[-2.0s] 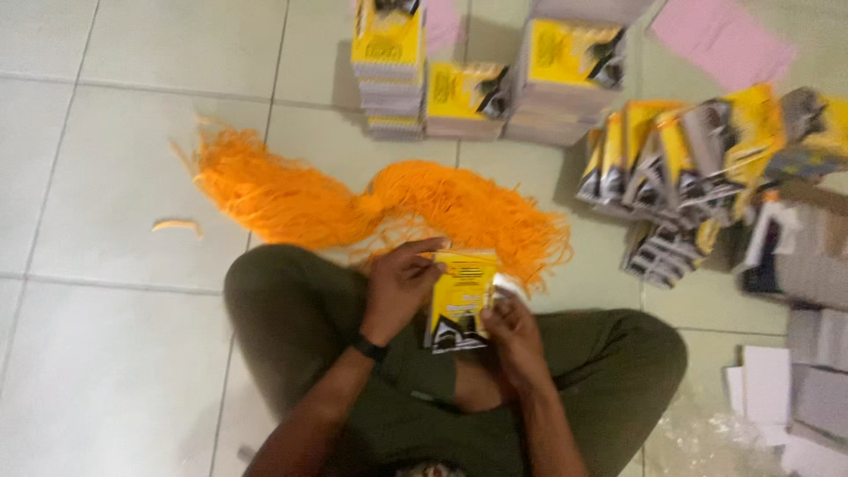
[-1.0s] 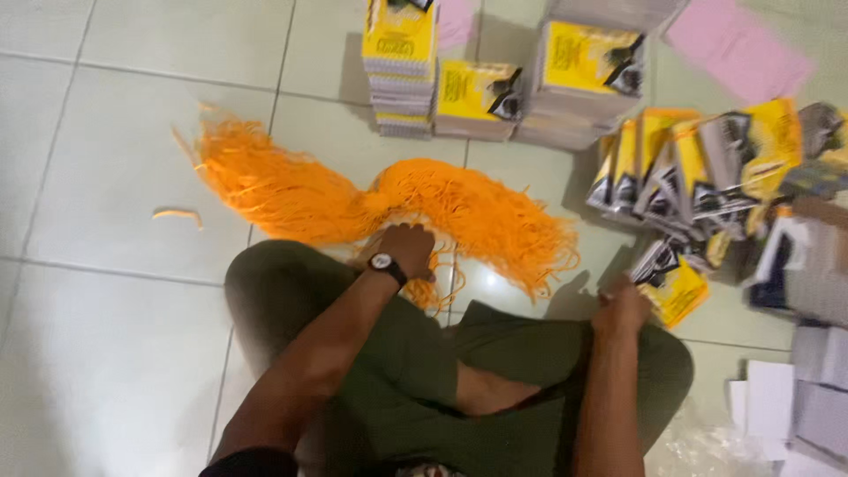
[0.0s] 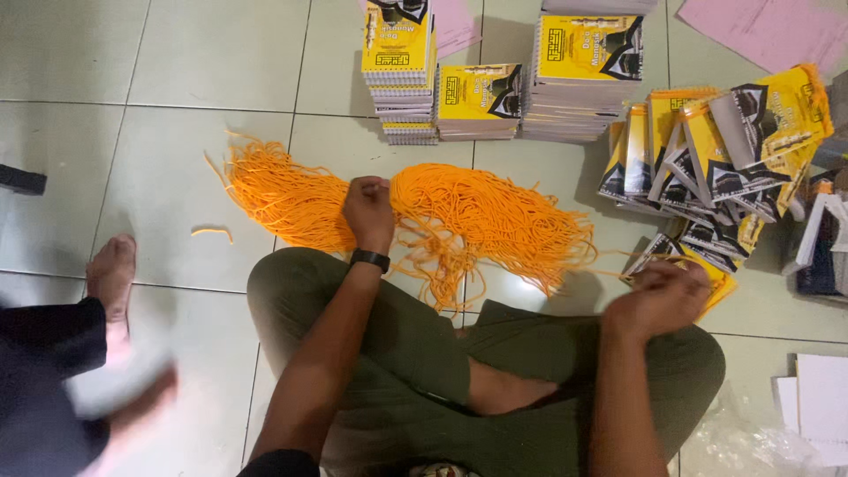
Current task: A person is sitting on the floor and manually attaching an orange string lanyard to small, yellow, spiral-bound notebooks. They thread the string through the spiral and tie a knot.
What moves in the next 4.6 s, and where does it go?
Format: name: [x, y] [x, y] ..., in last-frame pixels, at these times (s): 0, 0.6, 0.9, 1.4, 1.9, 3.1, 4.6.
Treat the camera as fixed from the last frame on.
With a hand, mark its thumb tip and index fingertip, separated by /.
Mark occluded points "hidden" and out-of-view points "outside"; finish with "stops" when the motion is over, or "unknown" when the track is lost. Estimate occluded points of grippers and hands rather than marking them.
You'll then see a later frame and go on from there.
yellow spiral notebook: [480, 91] [480, 91] [480, 91] [480, 91] [461, 158] [483, 251] [484, 262]
orange string lanyard: [583, 269] [525, 247] [509, 251] [524, 255] [539, 246] [543, 253] [522, 246]
left hand: [385, 180]/[381, 183] [473, 252]/[486, 260] [470, 244]/[478, 254] [472, 94]/[469, 118] [459, 131]/[418, 141] [478, 235]/[490, 213] [499, 247]/[491, 218]
right hand: [691, 269]/[684, 274] [578, 245]/[567, 239] [523, 264]/[543, 226] [526, 245]/[521, 252] [543, 240]/[540, 235] [550, 252]/[547, 249] [508, 257]/[538, 220]

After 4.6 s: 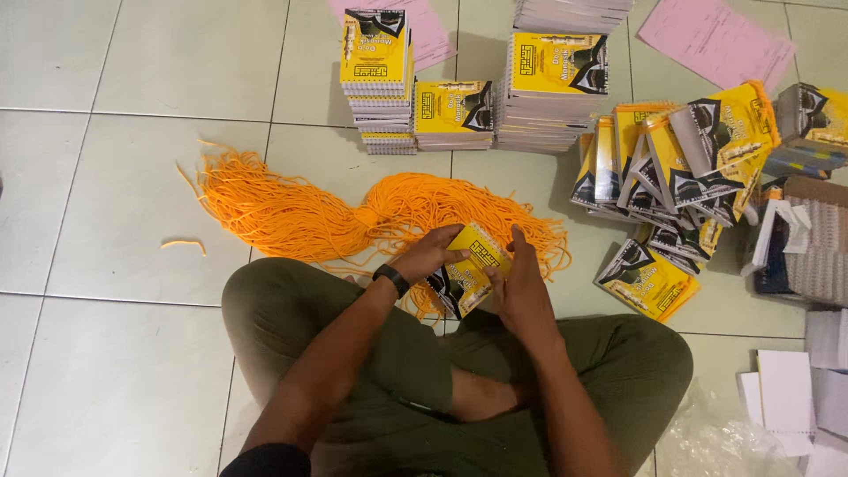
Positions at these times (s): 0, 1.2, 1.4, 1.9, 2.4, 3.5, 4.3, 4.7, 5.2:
yellow spiral notebook: [468, 269] [448, 264] [443, 261] [428, 238] [446, 235] stops
orange string lanyard: [505, 252] [417, 213] [398, 216] [429, 206] [515, 244] [476, 255] [475, 262] [487, 264] [477, 292]
left hand: [482, 254]/[474, 225] [258, 156]/[264, 142] [223, 166]/[228, 152] [189, 166]/[193, 148] [478, 238]/[481, 243] [450, 214]/[463, 212] [455, 217]/[467, 214] [484, 258]/[491, 260] [475, 296]/[476, 301]
right hand: [492, 263]/[519, 227] [576, 240]/[572, 244] [602, 240]/[593, 250] [637, 260]/[656, 236] [559, 252]/[559, 245] [489, 280]/[486, 280] [494, 289]/[497, 296] [500, 265]/[499, 243] [478, 298]/[480, 292]

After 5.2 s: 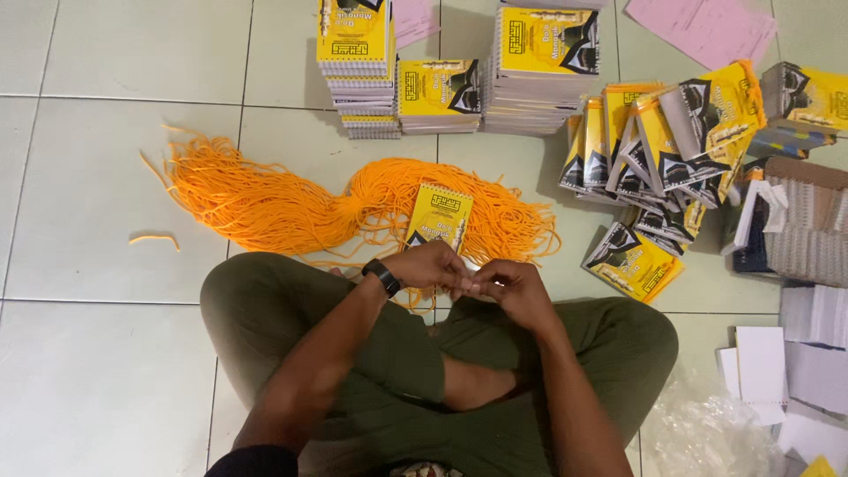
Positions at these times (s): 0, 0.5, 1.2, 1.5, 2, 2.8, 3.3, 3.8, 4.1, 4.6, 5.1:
orange string lanyard: [470, 281] [477, 270] [478, 259] [483, 266] [485, 257] stops
left hand: [468, 286]/[469, 290] [477, 267]/[481, 271] [474, 251]/[478, 257] [482, 266]/[484, 265] [478, 251]/[490, 245] [471, 251]/[478, 241] [477, 259]/[478, 255] [477, 251]/[469, 244] [477, 252]/[472, 243] [477, 245]/[465, 253] [481, 254]/[469, 254]
right hand: [472, 288]/[474, 281] [479, 267]/[484, 262] [484, 260]/[483, 259] [484, 258]/[478, 260] [493, 249]/[494, 250] [484, 255]/[482, 252] [490, 252]/[486, 258] [481, 255]/[480, 259] [481, 253]/[480, 253] stops

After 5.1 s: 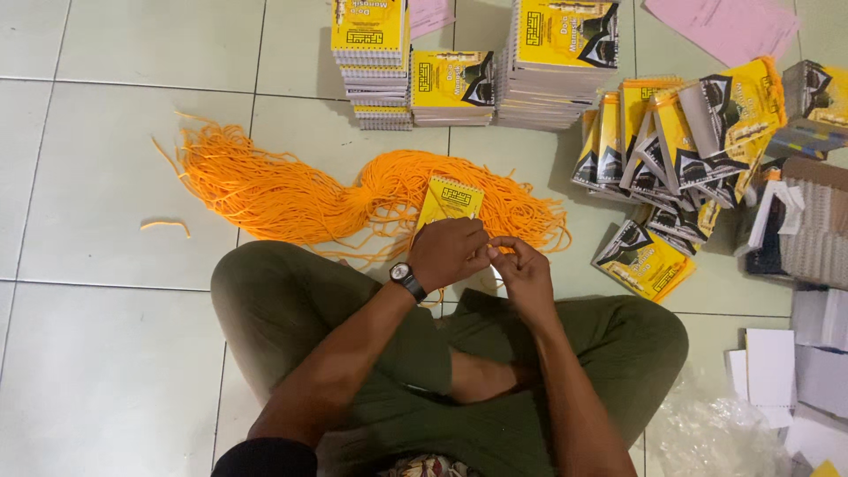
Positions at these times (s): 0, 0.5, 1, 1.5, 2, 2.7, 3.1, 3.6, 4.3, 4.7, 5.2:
yellow spiral notebook: [448, 215] [448, 215] [448, 215] [447, 219] [461, 209] [364, 204] [430, 353] [444, 366] [447, 336] [445, 338] [379, 270]
orange string lanyard: [492, 248] [488, 248] [493, 253] [544, 259] [536, 228] [479, 232] [495, 305] [482, 302] [496, 301] [503, 292] [470, 241]
left hand: [490, 248]/[478, 248] [482, 243]/[474, 246] [491, 266]/[485, 255] [450, 213]/[417, 188] [446, 211]/[451, 187] [346, 194]/[357, 148] [416, 325]/[439, 300] [465, 337]/[460, 312] [430, 305]/[439, 279] [411, 310]/[422, 292] [347, 255]/[337, 228]
right hand: [489, 250]/[488, 243] [496, 250]/[487, 254] [498, 250]/[491, 258] [593, 250]/[598, 262] [586, 234]/[571, 249] [515, 270]/[523, 267] [488, 274]/[490, 281] [483, 295]/[481, 298] [511, 245]/[494, 258] [509, 252]/[496, 266] [551, 242]/[535, 245]

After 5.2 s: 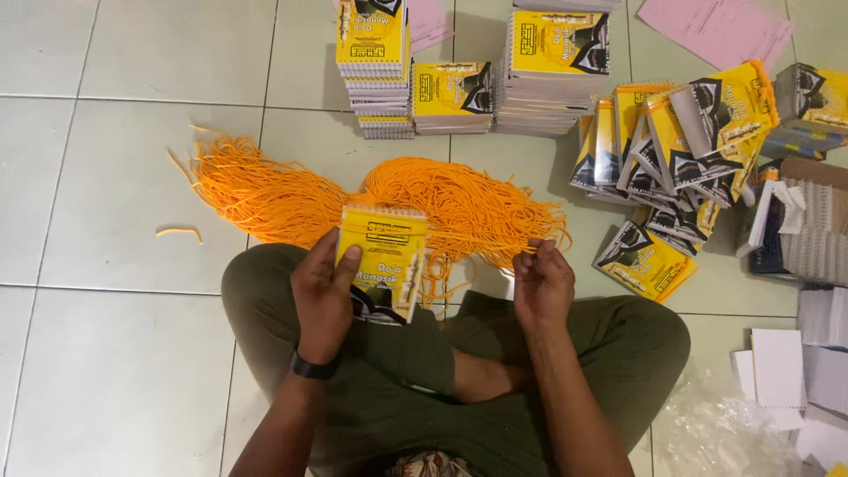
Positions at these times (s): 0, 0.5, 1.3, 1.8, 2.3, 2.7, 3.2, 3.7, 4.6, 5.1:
yellow spiral notebook: [380, 264] [451, 382] [401, 313] [388, 301] [303, 234] [284, 217] [290, 213] [345, 214] [414, 253] [444, 271]
orange string lanyard: [470, 241] [470, 315] [489, 268] [491, 259] [457, 233] [428, 218] [448, 222] [471, 247] [465, 256] [467, 257]
left hand: [350, 251]/[341, 227] [467, 345]/[479, 334] [404, 278]/[398, 258] [381, 271]/[398, 251] [262, 218]/[268, 191] [238, 199]/[245, 172] [256, 182]/[261, 160] [339, 192]/[332, 169] [399, 237]/[404, 209] [457, 281]/[455, 285]
right hand: [549, 240]/[534, 244] [457, 294]/[461, 291] [549, 239]/[546, 245] [546, 227]/[540, 232] [584, 246]/[577, 252] [499, 253]/[494, 241] [552, 270]/[542, 265] [566, 299]/[560, 305] [476, 266]/[473, 262] [482, 254]/[453, 223]

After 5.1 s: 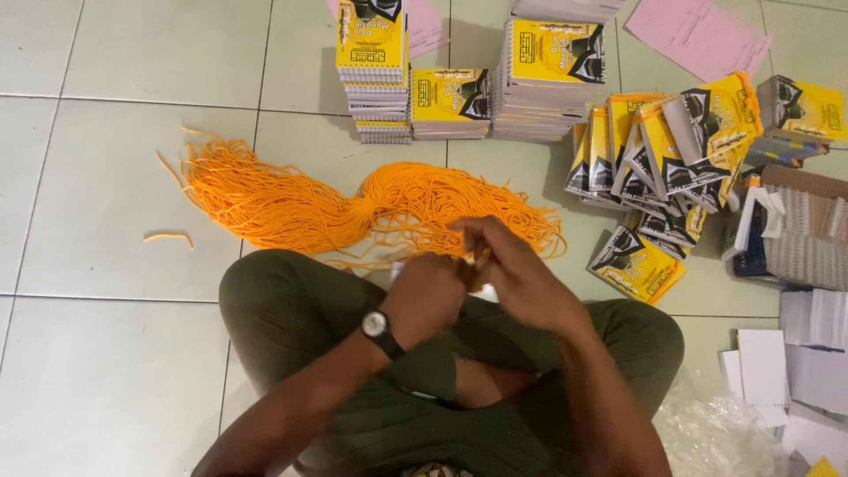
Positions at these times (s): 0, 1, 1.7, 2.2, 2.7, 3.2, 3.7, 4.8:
yellow spiral notebook: [444, 276] [479, 294] [471, 312] [454, 316] [448, 311] stops
orange string lanyard: [470, 261] [490, 298] [513, 306] [468, 269] [461, 266] [459, 263] [463, 262] [456, 268]
left hand: [457, 285]/[455, 289] [471, 297]/[487, 282] [489, 283]/[505, 227] [463, 271]/[480, 259] [450, 262]/[459, 259] [444, 265]/[447, 259] [441, 274]/[458, 253] [447, 264]/[459, 257]
right hand: [485, 258]/[456, 227] [498, 273]/[503, 287] [496, 283]/[488, 276] [472, 275]/[476, 263] [471, 272]/[471, 260] [474, 269]/[471, 259] [471, 263]/[471, 257] [461, 286]/[458, 266]

